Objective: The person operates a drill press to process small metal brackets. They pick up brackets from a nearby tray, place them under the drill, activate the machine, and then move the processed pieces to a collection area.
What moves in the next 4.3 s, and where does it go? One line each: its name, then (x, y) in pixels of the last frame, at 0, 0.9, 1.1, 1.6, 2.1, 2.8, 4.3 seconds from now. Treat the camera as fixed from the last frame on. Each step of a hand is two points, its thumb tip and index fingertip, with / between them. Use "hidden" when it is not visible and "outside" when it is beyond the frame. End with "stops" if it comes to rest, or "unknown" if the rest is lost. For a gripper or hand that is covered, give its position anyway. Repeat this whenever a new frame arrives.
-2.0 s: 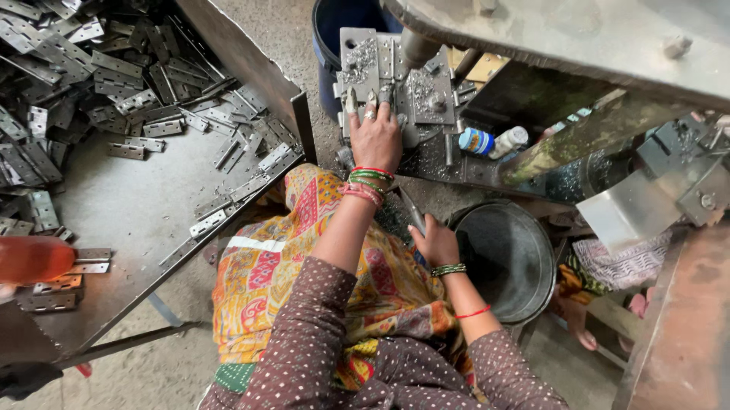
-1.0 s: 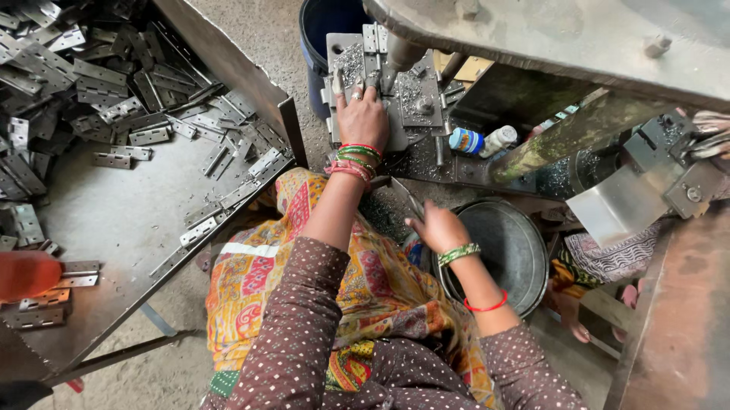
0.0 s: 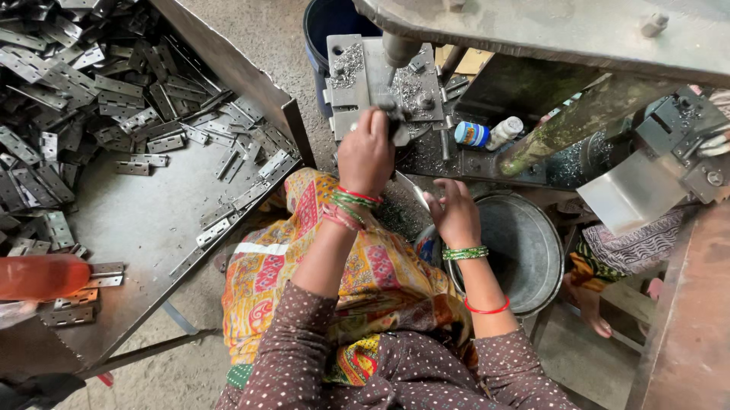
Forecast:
drill press lever handle: (419, 197) (423, 198) (418, 212) (423, 198) (423, 199) (437, 197) (425, 201)
small steel hinge: (384, 113) (380, 98) (379, 97) (376, 79) (376, 76) (372, 60) (372, 60)
small steel hinge: hidden hidden hidden hidden hidden (289, 139) (392, 115)
left hand: (383, 131)/(383, 121) (385, 128)/(382, 123) (385, 128)/(383, 123) (384, 113)/(384, 112) (383, 118)/(383, 120) (307, 149)/(298, 136) (400, 153)/(396, 132)
right hand: (427, 195)/(439, 183) (419, 207)/(433, 192) (413, 225)/(430, 208) (419, 220)/(441, 209) (418, 221)/(437, 212) (432, 217)/(451, 212) (418, 216)/(440, 204)

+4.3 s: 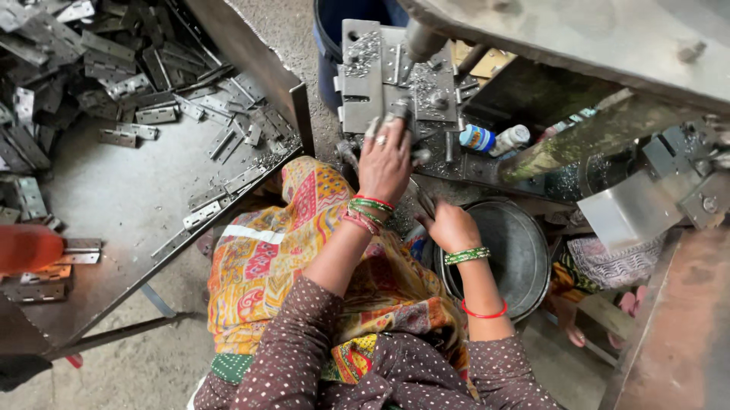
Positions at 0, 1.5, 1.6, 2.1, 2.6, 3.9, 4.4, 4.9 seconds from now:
drill press lever handle: (423, 200) (411, 212) (411, 209) (408, 213) (418, 195) (412, 209) (408, 210) (417, 198)
small steel hinge: (401, 110) (387, 74) (387, 74) (388, 57) (403, 137) (389, 87) (390, 86) (388, 75)
left hand: (406, 150)/(403, 129) (386, 110)/(385, 109) (386, 112)/(384, 112) (383, 93)/(383, 95) (394, 160)/(394, 147) (388, 120)/(386, 115) (387, 124)/(386, 122) (386, 108)/(386, 106)
right hand: (415, 215)/(437, 205) (406, 225)/(421, 223) (407, 225)/(423, 223) (404, 225)/(419, 223) (409, 205)/(430, 198) (405, 223)/(421, 223) (405, 221)/(421, 222) (411, 217)/(429, 213)

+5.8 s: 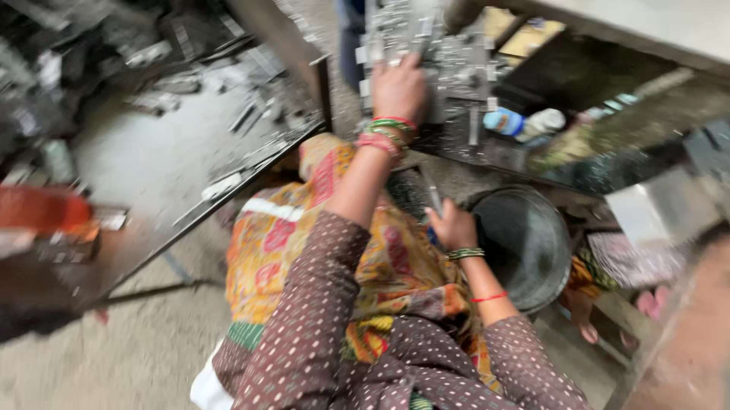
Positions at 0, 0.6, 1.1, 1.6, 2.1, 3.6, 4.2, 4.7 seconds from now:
drill press lever handle: (433, 196) (473, 176) (484, 180) (484, 182) (480, 184) (442, 180) (430, 191) (431, 192)
small steel hinge: hidden (273, 152) (290, 150) (293, 146) (278, 143) (417, 81) (418, 59) (418, 46)
left hand: (418, 76)/(419, 83) (248, 159)/(249, 143) (279, 149)/(283, 143) (289, 146)/(290, 143) (268, 149)/(264, 127) (421, 111)/(418, 106) (419, 92)/(419, 89) (419, 80)/(417, 81)
right hand: (428, 207)/(444, 211) (465, 189)/(485, 179) (475, 195)/(498, 185) (474, 197)/(494, 188) (470, 198)/(490, 188) (434, 193)/(452, 183) (427, 205)/(441, 201) (429, 204)/(444, 203)

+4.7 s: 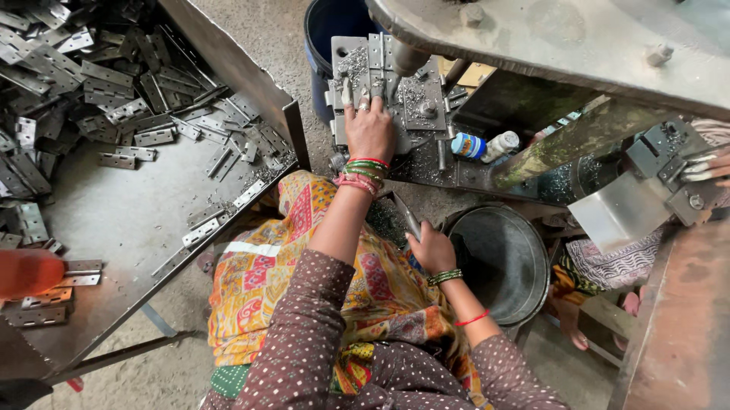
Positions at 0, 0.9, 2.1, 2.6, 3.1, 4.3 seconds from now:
small steel hinge: (379, 85) (378, 76) (367, 117) (388, 128) (382, 102) (379, 87)
left hand: (383, 116)/(382, 116) (378, 114)/(379, 119) (370, 131)/(369, 123) (389, 160)/(383, 144) (385, 131)/(382, 126) (383, 120)/(382, 118)
right hand: (408, 231)/(422, 228) (409, 225)/(425, 223) (405, 218)/(422, 206) (406, 218)/(424, 206) (406, 230)/(423, 229) (407, 231)/(422, 228)

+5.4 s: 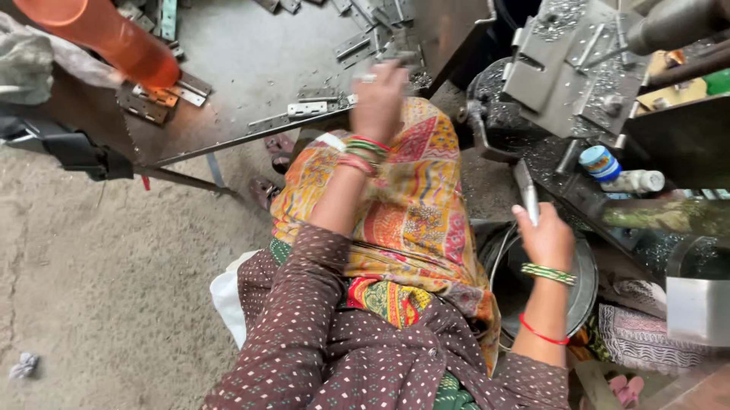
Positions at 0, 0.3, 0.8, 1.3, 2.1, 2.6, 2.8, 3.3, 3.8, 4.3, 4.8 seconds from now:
drill press lever handle: (529, 197) (535, 198) (538, 200) (539, 201) (524, 197) (523, 194) (527, 195) (555, 244) stops
small steel hinge: (310, 109) (310, 109) (327, 86) (325, 89) (556, 68) (553, 80) (558, 94) (540, 212) (535, 205) (532, 205) (524, 196)
left hand: (397, 88)/(408, 69) (304, 109)/(298, 86) (313, 97)/(314, 82) (312, 100)/(317, 86) (498, 77)/(526, 67) (493, 95)/(514, 76) (501, 101)/(516, 88) (497, 201)/(514, 189) (485, 212)/(492, 187) (480, 211)/(493, 191) (484, 203)/(492, 190)
right hand: (514, 210)/(531, 221) (523, 211)/(542, 222) (530, 215)/(550, 227) (531, 215)/(550, 226) (499, 207)/(521, 213) (492, 204)/(512, 211) (496, 202)/(519, 198) (541, 217)/(542, 195) (536, 208)/(535, 193) (529, 209)/(530, 193) (535, 208)/(528, 199)

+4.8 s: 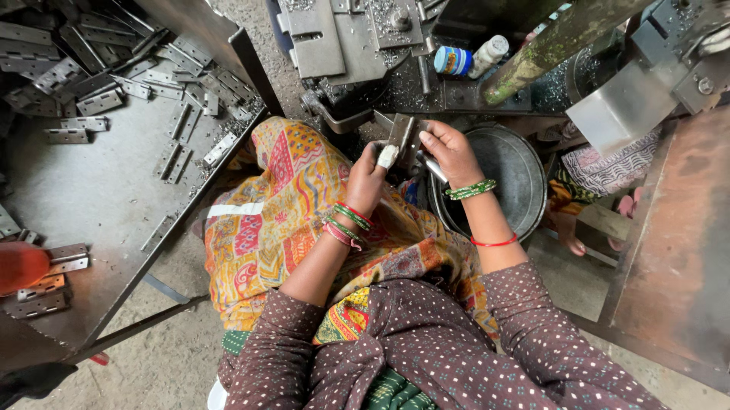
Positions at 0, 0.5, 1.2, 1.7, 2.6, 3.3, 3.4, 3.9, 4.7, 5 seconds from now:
drill press lever handle: (433, 167) (433, 167) (404, 135) (398, 151) (399, 137) (398, 140) (395, 154) (402, 130) (398, 114) (398, 113)
small steel hinge: (400, 137) (396, 124) (344, 28) (344, 21) (340, 6) outside outside (353, 57) outside outside
left hand: (385, 161)/(384, 145) (390, 153)/(402, 132) (353, 65)/(349, 59) (355, 54)/(349, 48) (353, 43)/(351, 38) (347, 32)/(348, 35) (347, 31)/(348, 32) (365, 85)/(357, 79) (340, 16)/(328, 8) (340, 29)/(337, 21)
right hand: (425, 135)/(416, 132) (426, 129)/(409, 127) (402, 140)/(411, 125) (391, 166)/(408, 157) (399, 160)/(420, 150) (401, 164)/(417, 158) (398, 170)/(412, 164) (405, 131)/(421, 115) (403, 144)/(418, 133) (404, 145)/(421, 134)

